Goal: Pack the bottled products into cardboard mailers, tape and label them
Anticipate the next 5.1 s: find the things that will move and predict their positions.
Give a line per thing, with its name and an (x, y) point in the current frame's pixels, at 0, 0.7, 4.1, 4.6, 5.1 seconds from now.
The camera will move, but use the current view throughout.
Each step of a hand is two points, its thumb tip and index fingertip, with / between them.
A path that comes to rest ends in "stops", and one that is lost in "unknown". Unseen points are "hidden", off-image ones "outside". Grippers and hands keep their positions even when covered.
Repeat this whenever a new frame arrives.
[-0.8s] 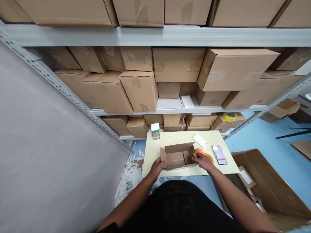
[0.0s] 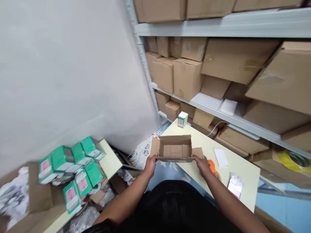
brown cardboard mailer with white label: (175, 149) (110, 183) (39, 212) (104, 178) (152, 159)
wad of crumpled white paper: hidden hidden outside (82, 187) (145, 162)
left hand: (157, 154)/(159, 152) (73, 223)/(84, 211) outside/(6, 219) (57, 195)/(59, 182) (121, 160)/(124, 158)

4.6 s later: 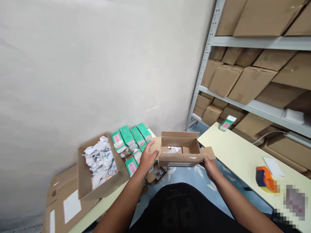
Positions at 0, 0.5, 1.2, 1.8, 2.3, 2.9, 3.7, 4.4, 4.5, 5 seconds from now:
brown cardboard mailer with white label: (180, 150) (217, 146) (230, 138) (236, 135) (236, 135) (236, 135) (236, 135) (235, 135) stops
green and white product box: (227, 123) (227, 123) (227, 123) (227, 123) (227, 119) (229, 109) (238, 132) (230, 136) stops
wad of crumpled white paper: (173, 150) (219, 145) (232, 128) (237, 125) (239, 124) (239, 124) (239, 124) (239, 124) (239, 124) (237, 126)
left hand: (157, 150)/(155, 142) (200, 137)/(198, 137) (221, 133)/(221, 133) (219, 119)/(218, 119) (234, 119)/(229, 114) (228, 103)/(225, 102) (232, 125)/(229, 125) (222, 125)/(221, 120) (221, 125)/(217, 120) (223, 131)/(222, 132)
right hand: (200, 154)/(198, 150) (243, 160)/(238, 156) (244, 149)/(244, 149) (252, 148)/(249, 147) (262, 152)/(261, 152) (271, 147)/(270, 150) (253, 134)/(251, 138) (251, 147)/(252, 149) (247, 147)/(248, 150) (244, 146)/(242, 148)

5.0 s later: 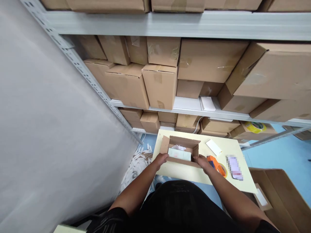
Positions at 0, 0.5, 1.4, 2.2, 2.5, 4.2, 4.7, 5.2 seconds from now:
brown cardboard mailer with white label: (182, 151) (179, 164) outside outside outside outside outside (172, 179)
green and white product box: (179, 155) (177, 164) outside outside outside outside outside (171, 182)
wad of crumpled white paper: (178, 148) (177, 160) outside outside outside hidden hidden hidden
wad of crumpled white paper: hidden hidden hidden hidden hidden outside (126, 221) (164, 168)
left hand: (170, 155)/(170, 154) (170, 178)/(166, 176) unknown
right hand: (194, 157)/(194, 157) (190, 151)/(191, 155) outside outside outside unknown

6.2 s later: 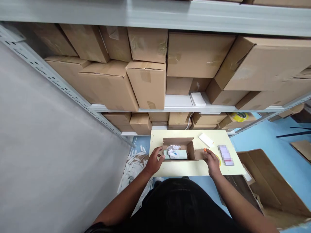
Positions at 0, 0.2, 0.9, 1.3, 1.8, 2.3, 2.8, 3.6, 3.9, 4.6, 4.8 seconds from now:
orange and blue tape dispenser: (211, 156) (211, 156) (211, 156) (211, 156) (209, 157) (208, 151) (182, 151) (182, 149) stops
left hand: (164, 155)/(164, 147) (166, 157)/(169, 153) (169, 139)/(169, 134) (171, 154)/(175, 151) (171, 153)/(175, 150) (171, 154)/(174, 151) (170, 153)/(173, 150) (170, 145)/(171, 147) (172, 148)/(171, 148) (157, 151)/(158, 150) (160, 150)/(162, 150)

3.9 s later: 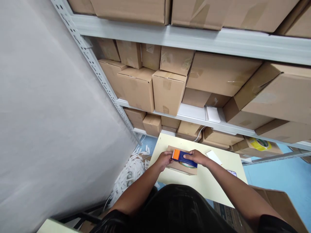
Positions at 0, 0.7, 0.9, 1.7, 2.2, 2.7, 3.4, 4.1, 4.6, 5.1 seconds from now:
orange and blue tape dispenser: (185, 159) (187, 159) (186, 158) (187, 157) (221, 168) (210, 169) (209, 170) stops
left hand: (175, 155)/(174, 155) (160, 153)/(162, 153) (163, 154)/(165, 154) (171, 159)/(175, 149) (171, 159)/(174, 149) (171, 158)/(174, 148) (167, 167)/(166, 155) (168, 168)/(167, 155) (171, 160)/(170, 157) unknown
right hand: (183, 157)/(188, 161) (185, 157)/(191, 161) (184, 156)/(190, 161) (185, 155)/(192, 159) (215, 163)/(223, 170) (204, 162)/(211, 167) (205, 172)/(207, 177) (196, 179)/(196, 164) (198, 169)/(197, 167) (198, 160)/(196, 164)

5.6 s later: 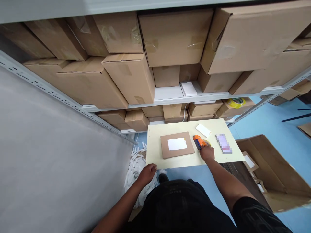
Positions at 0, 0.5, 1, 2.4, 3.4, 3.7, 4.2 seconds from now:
brown cardboard mailer with white label: (177, 145) (177, 145) (177, 145) (181, 143) (181, 141) stops
orange and blue tape dispenser: (201, 143) (212, 155) (219, 168) (200, 171) (196, 145) (199, 155) (191, 169)
left hand: (156, 168)/(158, 168) (196, 150)/(194, 144) (211, 156)/(208, 156) (195, 139)/(198, 135) (185, 159)/(178, 142) (186, 158)/(178, 142) (189, 157)/(180, 143)
right hand: (201, 150)/(202, 149) (215, 163)/(212, 160) (218, 168)/(219, 173) (201, 165)/(195, 169) (199, 141)/(194, 145) (202, 152)/(196, 155) (195, 165)/(188, 166)

